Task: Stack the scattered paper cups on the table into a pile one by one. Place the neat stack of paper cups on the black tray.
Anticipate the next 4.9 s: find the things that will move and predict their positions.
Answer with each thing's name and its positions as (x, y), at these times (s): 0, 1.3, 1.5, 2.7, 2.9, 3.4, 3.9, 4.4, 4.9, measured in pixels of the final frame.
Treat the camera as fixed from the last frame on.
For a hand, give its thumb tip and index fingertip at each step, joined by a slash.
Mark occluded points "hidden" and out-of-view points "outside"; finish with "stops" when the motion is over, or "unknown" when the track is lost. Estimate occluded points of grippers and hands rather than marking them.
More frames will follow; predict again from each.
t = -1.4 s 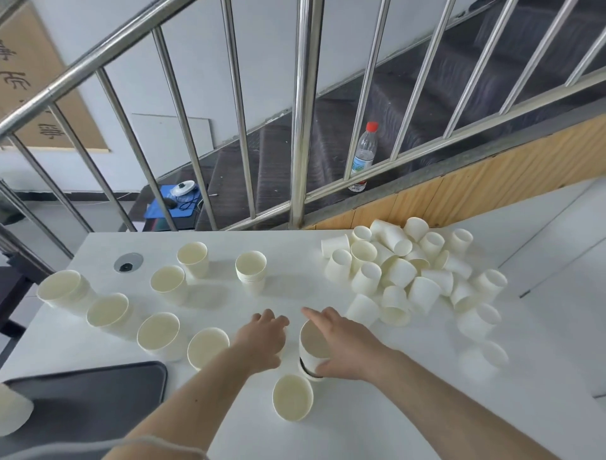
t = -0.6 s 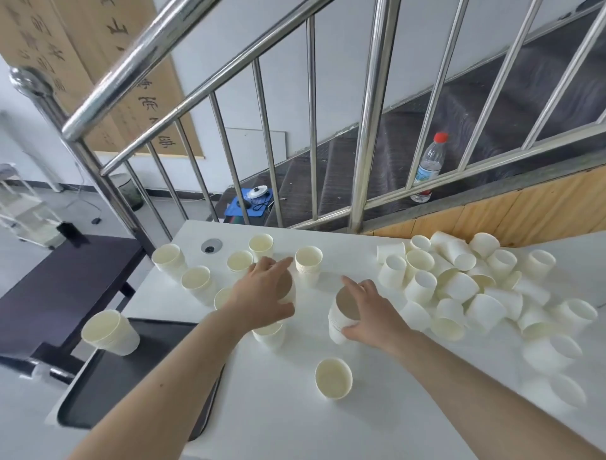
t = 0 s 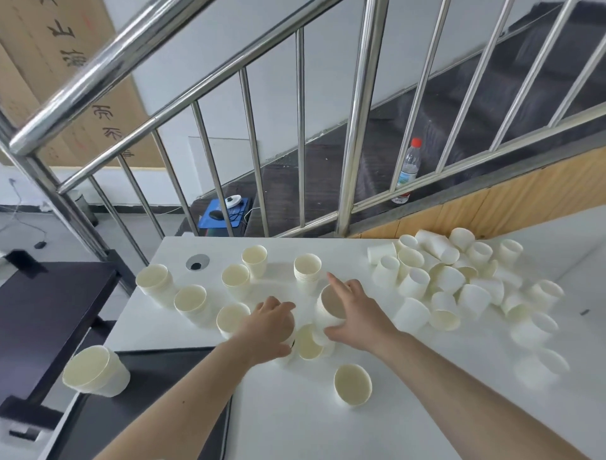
stack of white paper cups: (285, 332) (286, 319) (290, 321) (153, 373) (127, 367) (128, 354) (115, 358) stops
stack of white paper cups: (330, 307) (334, 327) (333, 325) (220, 365) (181, 363) (169, 352) (172, 356) (169, 355) (160, 349)
stack of white paper cups: (96, 372) (96, 372) (96, 372) (96, 372) (96, 372) (96, 372) (96, 372) (93, 367) (81, 361)
left hand: (290, 344)/(294, 300) (298, 340)/(273, 298) (301, 349)/(285, 315) (182, 390)/(162, 362) (156, 380)/(137, 364) (156, 369)/(136, 360) (131, 403)/(122, 401) (111, 379)/(89, 357) (106, 373)/(84, 353)
right hand: (329, 327)/(328, 270) (325, 357)/(339, 307) (326, 356)/(332, 320) (217, 393)/(228, 345) (180, 390)/(194, 345) (166, 377)/(182, 343) (167, 391)/(192, 350) (166, 381)/(181, 353) (150, 376)/(179, 350)

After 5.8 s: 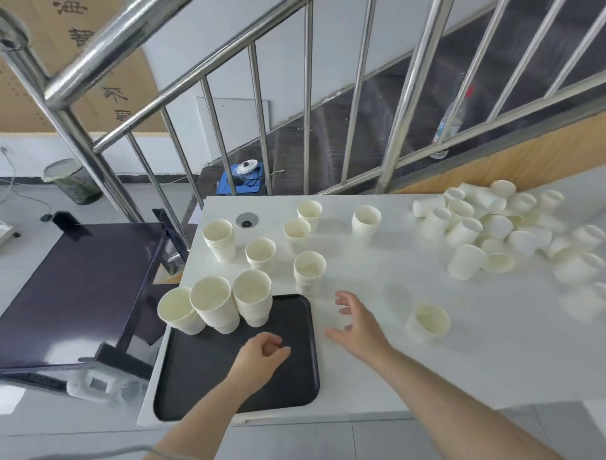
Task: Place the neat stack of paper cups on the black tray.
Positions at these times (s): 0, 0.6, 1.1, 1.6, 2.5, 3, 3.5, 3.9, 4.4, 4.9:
white paper cup: (428, 323) (423, 323) (405, 288) (386, 271) (366, 277) stops
white paper cup: (466, 262) (466, 262) (466, 262) (466, 262) (475, 253) (462, 259) (473, 273) stops
white paper cup: (497, 257) (497, 257) (497, 257) (497, 257) (503, 252) (502, 258) (508, 280) stops
white paper cup: (464, 232) (464, 232) (464, 232) (464, 232) (464, 232) (464, 232) (464, 232) (473, 232) (469, 249) (493, 241)
white paper cup: (524, 242) (524, 242) (524, 242) (524, 242) (524, 242) (524, 242) (524, 242) (522, 243) (519, 259) (526, 236)
left hand: (288, 348)/(282, 343) (443, 346)/(426, 297) (426, 289)/(425, 268) (418, 273)/(408, 247) (483, 258)/(472, 250) (475, 267)/(462, 244) (501, 261)/(483, 241) (481, 239)/(487, 217) (474, 255)/(468, 236) (497, 254)/(490, 228)
right hand: (323, 328)/(335, 293) (458, 328)/(455, 295) (502, 301)/(497, 283) (486, 273)/(481, 258) (513, 258)/(500, 243) (519, 252)/(500, 247) (516, 253)/(508, 256) (519, 247)/(528, 229) (506, 250)/(522, 252) (516, 243)/(513, 225)

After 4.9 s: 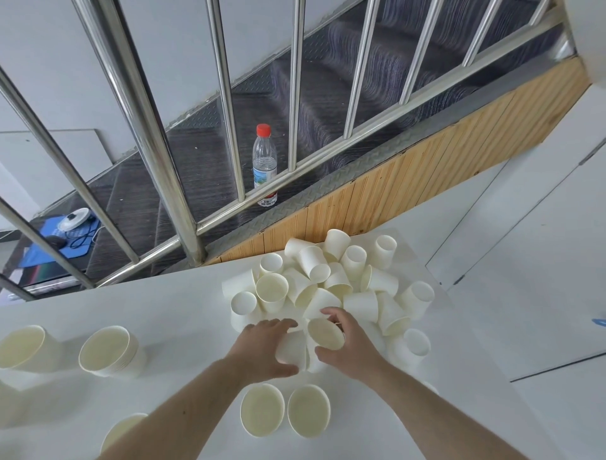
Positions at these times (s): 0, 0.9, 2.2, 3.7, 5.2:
white paper cup: (292, 349) (266, 361) stops
white paper cup: (324, 341) (326, 368) stops
white paper cup: (245, 310) (248, 304) (245, 328) (238, 343) (238, 343)
white paper cup: (322, 304) (321, 309) (302, 331) (300, 342) (300, 342)
white paper cup: (272, 289) (272, 289) (272, 289) (272, 297) (270, 319)
white paper cup: (299, 287) (299, 287) (299, 287) (298, 290) (306, 311)
left hand: (297, 367)/(297, 320) (260, 312)/(261, 289) (249, 343)/(234, 316) (268, 292)/(272, 278) (283, 272)/(265, 250)
right hand: (316, 351)/(319, 315) (321, 314)/(332, 292) (291, 345)/(291, 307) (300, 293)/(295, 293) (293, 253)/(295, 249)

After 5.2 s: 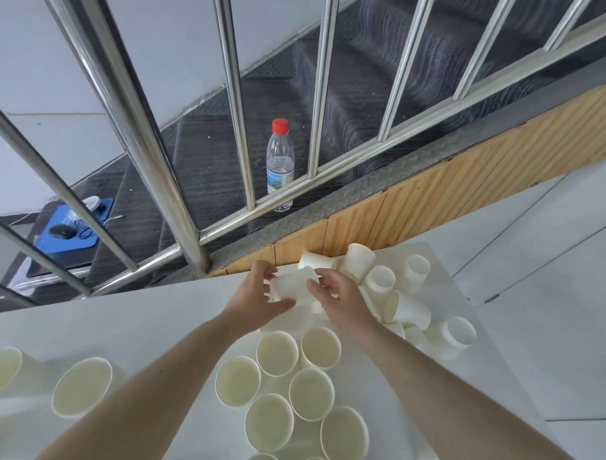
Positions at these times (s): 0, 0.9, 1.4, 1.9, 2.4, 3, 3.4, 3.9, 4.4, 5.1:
white paper cup: (294, 286) (283, 304) stops
white paper cup: hidden (329, 285) (327, 311) stops
white paper cup: (315, 263) (315, 263) (315, 263) (324, 264) (314, 269) (314, 276) (305, 274) stops
white paper cup: hidden hidden hidden hidden (365, 309) (364, 316) (361, 321) stops
white paper cup: hidden hidden hidden hidden hidden (396, 376) (398, 416) hidden hidden hidden
left hand: (295, 301)/(276, 272) (301, 317)/(289, 274) (302, 278)/(312, 262) (339, 270)/(342, 274) (316, 263)/(308, 267) (325, 260)/(324, 257) (347, 268)/(355, 259) (357, 262)/(373, 243) (359, 259)/(362, 254) (372, 288)/(373, 245)
right hand: (309, 280)/(311, 272) (322, 300)/(331, 269) (323, 298)/(333, 294) (334, 315)/(333, 309) (365, 321)/(355, 296) (377, 301)/(369, 303) (371, 302)/(376, 309) (377, 286)/(381, 258) (374, 285)/(375, 262) (395, 269)/(401, 255)

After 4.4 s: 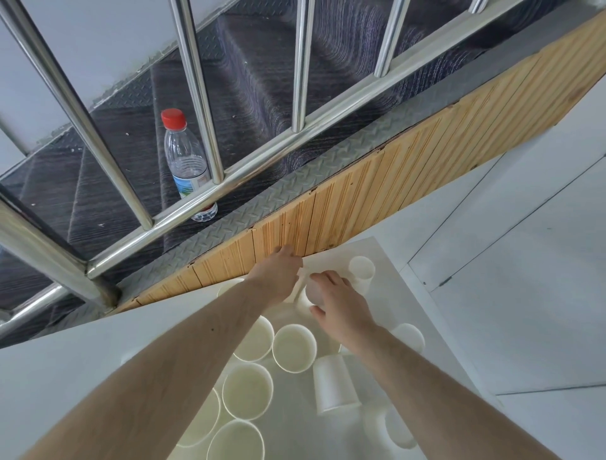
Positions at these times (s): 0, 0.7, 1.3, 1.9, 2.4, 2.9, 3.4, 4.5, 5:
white paper cup: (295, 285) (286, 284) (279, 282) (272, 279) stops
white paper cup: (312, 294) (320, 288) (318, 297) (298, 309) stops
white paper cup: (352, 334) (352, 334) (341, 334) stops
white paper cup: (361, 272) (361, 272) (361, 272) (361, 272) (361, 272) (354, 274) (350, 275) (335, 290) (335, 290)
white paper cup: (407, 340) (407, 340) (407, 340) (407, 340) (407, 340) (407, 340) (407, 340) (379, 317) (325, 393)
white paper cup: (335, 384) (335, 384) (335, 384) (335, 384) (335, 384) (335, 384) (335, 384) (335, 384) (348, 396)
left hand: (294, 271)/(299, 263) (307, 307)/(307, 255) (312, 312)/(328, 266) (318, 323)/(319, 280) (328, 314)/(335, 282) (319, 308)/(326, 279) (353, 287)/(346, 240) (381, 351)/(367, 281) (332, 421)/(329, 345)
right hand: (313, 300)/(312, 272) (331, 282)/(339, 262) (332, 307)/(339, 292) (361, 311)/(349, 307) (355, 285)/(360, 272) (354, 277)/(350, 253) (367, 265)/(351, 267) (400, 302)/(394, 297) (362, 404)/(352, 365)

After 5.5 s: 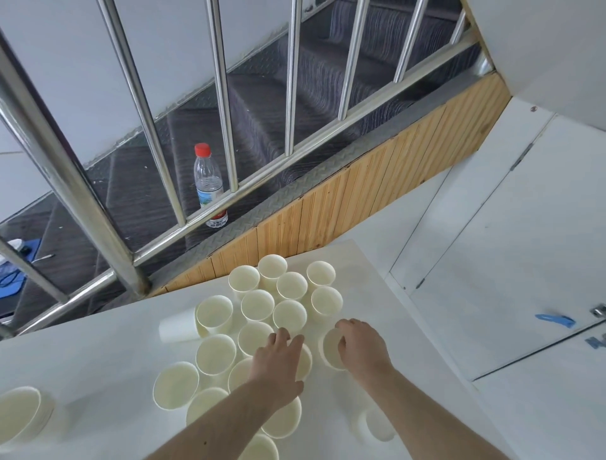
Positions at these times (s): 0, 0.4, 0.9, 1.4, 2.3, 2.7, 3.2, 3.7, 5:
white paper cup: hidden hidden (366, 366) (362, 356) (337, 424) stops
white paper cup: (377, 424) (377, 424) (377, 424) (377, 424) (389, 386) (361, 406) outside outside outside
left hand: (303, 376)/(302, 332) (313, 380)/(305, 334) (315, 366)/(314, 332) (366, 370)/(347, 310) (351, 449)/(346, 369) (376, 429)/(363, 366) outside/(236, 443) outside/(184, 451) outside/(210, 435)
right hand: (350, 336)/(338, 324) (343, 339)/(332, 329) (357, 380)/(363, 343) (379, 342)/(365, 346) (398, 378)/(398, 371) (384, 396)/(357, 411) outside outside/(289, 433) outside/(239, 427)

